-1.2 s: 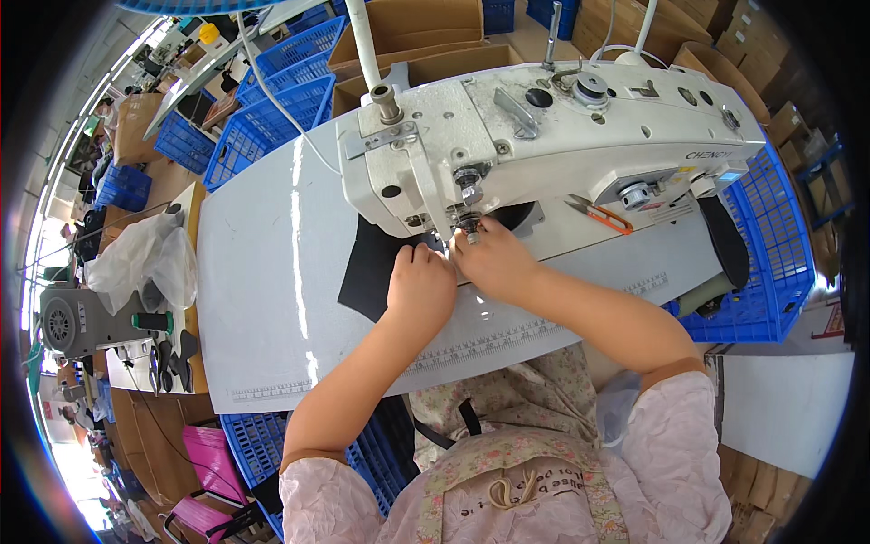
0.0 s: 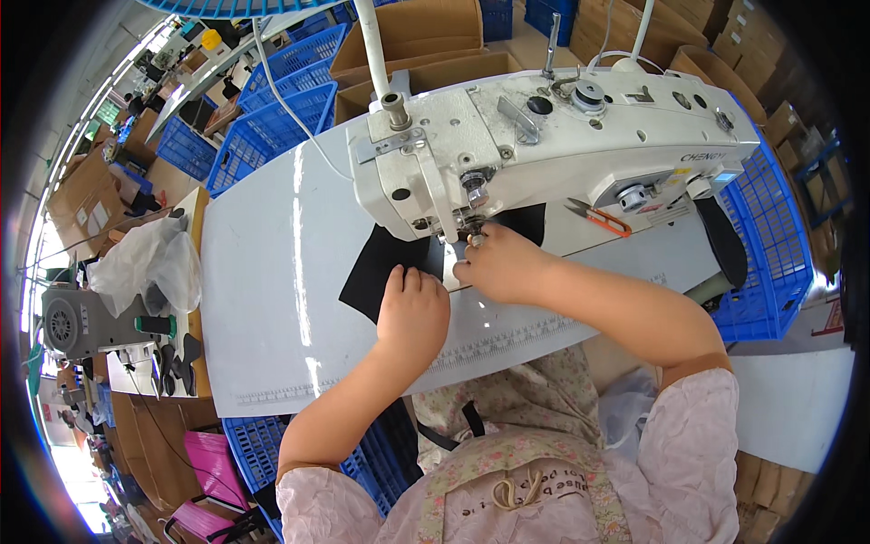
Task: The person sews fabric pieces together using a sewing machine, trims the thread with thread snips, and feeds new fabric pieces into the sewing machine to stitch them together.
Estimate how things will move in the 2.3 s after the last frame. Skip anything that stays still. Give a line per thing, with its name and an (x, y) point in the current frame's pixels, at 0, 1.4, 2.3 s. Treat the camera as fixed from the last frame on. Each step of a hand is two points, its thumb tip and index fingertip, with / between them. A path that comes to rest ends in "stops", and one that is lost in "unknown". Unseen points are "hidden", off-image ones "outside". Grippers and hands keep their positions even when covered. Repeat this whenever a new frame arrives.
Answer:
left hand: (431, 303)/(429, 279) (442, 306)/(441, 279) (444, 290)/(440, 265)

